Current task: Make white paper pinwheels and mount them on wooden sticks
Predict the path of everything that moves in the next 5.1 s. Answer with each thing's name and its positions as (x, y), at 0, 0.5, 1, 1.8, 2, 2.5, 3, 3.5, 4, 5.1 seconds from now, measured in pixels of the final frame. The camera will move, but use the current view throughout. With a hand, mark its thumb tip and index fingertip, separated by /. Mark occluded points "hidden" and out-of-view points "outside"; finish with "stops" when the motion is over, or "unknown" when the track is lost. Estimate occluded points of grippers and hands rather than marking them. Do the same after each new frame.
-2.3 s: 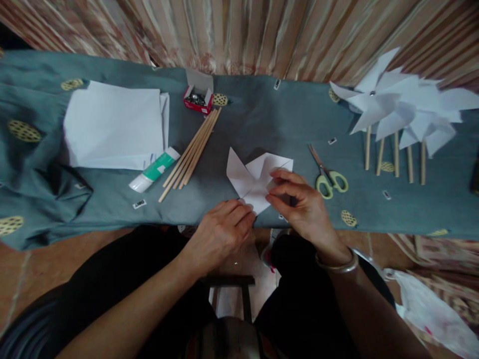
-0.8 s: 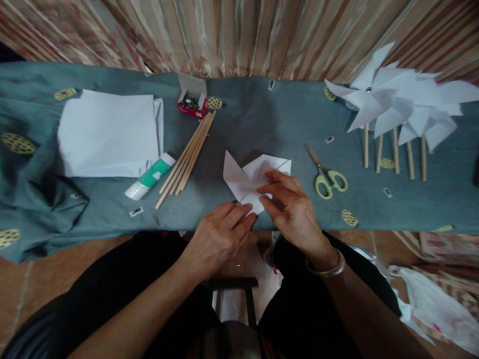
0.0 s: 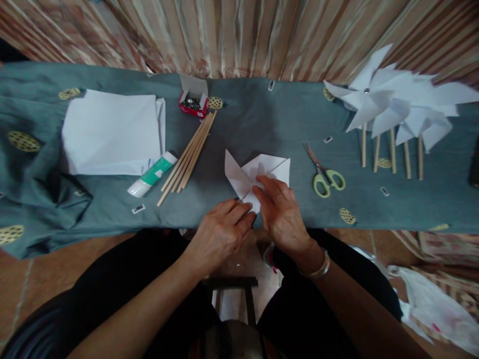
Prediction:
left hand: (252, 224)/(255, 217) (253, 221)/(253, 218) (254, 220)/(254, 217) (234, 205)/(239, 200) (223, 192)/(231, 187) (255, 225)/(258, 219) (254, 226)/(256, 222) stops
right hand: (261, 202)/(248, 191) (257, 201)/(241, 194) (257, 200)/(246, 198) (291, 179)/(287, 168) (287, 196)/(284, 190) (301, 196)/(290, 189) (271, 203)/(268, 201) (263, 194)/(258, 195) (260, 194)/(254, 195) (258, 196)/(247, 194)

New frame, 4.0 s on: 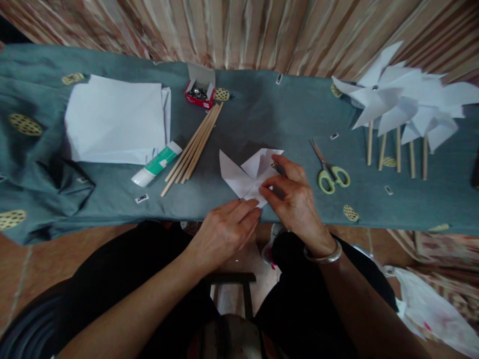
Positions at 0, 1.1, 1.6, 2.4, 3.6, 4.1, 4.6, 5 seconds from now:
white paper pinwheel: (254, 182) (253, 180) (254, 182) (252, 184) (252, 183) (250, 183) (239, 190) (234, 190)
left hand: (256, 219)/(261, 214) (257, 220)/(259, 215) (257, 220)/(257, 217) (223, 188)/(227, 187) (260, 199)/(255, 183) (261, 194)/(247, 177) (249, 203)/(240, 178) (239, 198)/(231, 176)
right hand: (264, 187)/(258, 188) (262, 189)/(251, 187) (266, 197)/(247, 184) (267, 198)/(251, 186) (267, 204)/(250, 185) (250, 220)/(250, 187) (238, 233)/(235, 199) (228, 237)/(223, 202)

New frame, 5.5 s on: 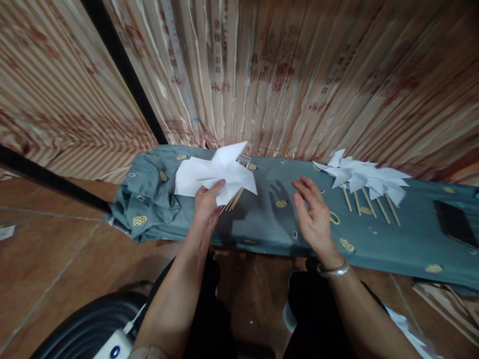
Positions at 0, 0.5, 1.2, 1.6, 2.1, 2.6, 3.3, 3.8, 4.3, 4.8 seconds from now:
white paper pinwheel: (225, 177) (194, 167) (192, 167) (193, 166) (196, 166) (197, 165) (230, 172) (249, 175) stops
left hand: (228, 181)/(221, 179) (199, 171)/(191, 169) (195, 171)/(188, 170) (196, 172)/(189, 170) (198, 171)/(192, 170) (199, 171)/(193, 169) (234, 177)/(227, 174) (251, 179)/(244, 175) stops
right hand: (295, 196)/(290, 185) (259, 184)/(255, 183) (241, 165)/(239, 166) (240, 165)/(240, 166) (241, 164)/(240, 165) (242, 163)/(239, 162) (273, 203)/(269, 206) (277, 203)/(272, 202) (272, 205)/(270, 207) (283, 202)/(278, 199)

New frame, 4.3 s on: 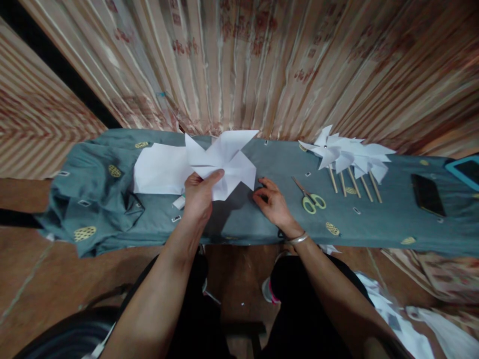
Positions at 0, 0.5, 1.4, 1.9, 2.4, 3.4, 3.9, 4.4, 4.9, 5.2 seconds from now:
white paper pinwheel: (224, 166) (221, 166) (233, 172) (258, 183) (264, 185) (264, 187) stops
metal thumbtack: (254, 193) (261, 191) (261, 194) (263, 193) (266, 191) (265, 192) (264, 194) stops
left hand: (226, 172)/(220, 167) (225, 171)/(218, 167) (236, 177)/(229, 172) (256, 187)/(256, 185) (260, 190)/(262, 186) (260, 191)/(262, 189) (259, 194)/(263, 190) (262, 195)/(263, 190) (259, 194)/(260, 190) (258, 195)/(259, 194)
right hand: (254, 196)/(252, 198) (265, 192)/(260, 189) (266, 196)/(261, 198) (266, 196)/(263, 197) (268, 194)/(265, 194) (267, 194)/(266, 194) (263, 197)/(266, 194) (263, 197)/(265, 194) (262, 194)/(270, 186) (262, 197)/(269, 179)

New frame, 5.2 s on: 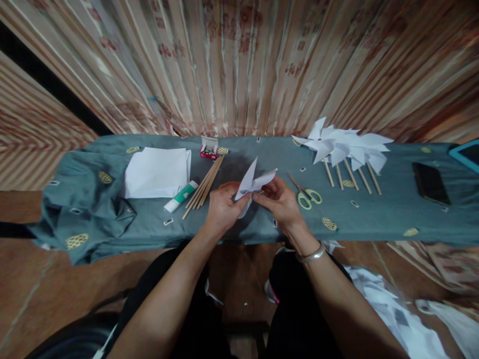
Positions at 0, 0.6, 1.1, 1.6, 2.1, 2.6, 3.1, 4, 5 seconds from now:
right hand: (251, 196)/(260, 177) (252, 195)/(265, 176) (252, 194)/(263, 172) (250, 195)/(264, 172) (252, 196)/(263, 172) (252, 194)/(261, 175) (252, 194)/(260, 176) (251, 195)/(258, 181) (250, 195)/(255, 185)

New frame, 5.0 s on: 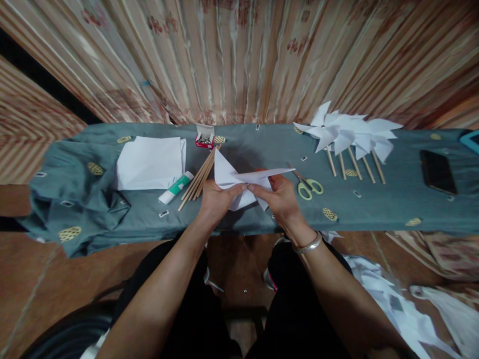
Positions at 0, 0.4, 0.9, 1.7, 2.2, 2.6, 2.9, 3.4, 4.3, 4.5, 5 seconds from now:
white paper pinwheel: (246, 183) (246, 183) (246, 183) (241, 186) (254, 178) (260, 181) (257, 180) (254, 179) (251, 186) stops
metal thumbtack: (247, 185) (247, 186) (246, 185) (242, 188) (255, 180) (260, 182) (257, 181) (255, 180) (248, 183) stops
wooden stick: hidden hidden hidden hidden hidden hidden hidden (216, 158) (242, 185) (245, 185) (247, 188)
left hand: (250, 186)/(241, 183) (248, 186)/(240, 182) (247, 186)/(241, 181) (242, 189)/(240, 185) (217, 161)/(225, 165) (207, 163)/(209, 166) (207, 162)/(208, 165) (214, 161)/(218, 160) (241, 189)/(241, 189) (241, 190)/(242, 194) (243, 195)/(242, 199)
right hand: (247, 185)/(253, 175) (247, 186)/(251, 178) (245, 184)/(254, 177) (243, 186)/(251, 181) (255, 179)/(261, 175) (262, 181)/(265, 176) (260, 180)/(264, 177) (256, 177)/(262, 176) (279, 194)/(273, 173) (281, 194)/(275, 173) (281, 198)/(281, 170)

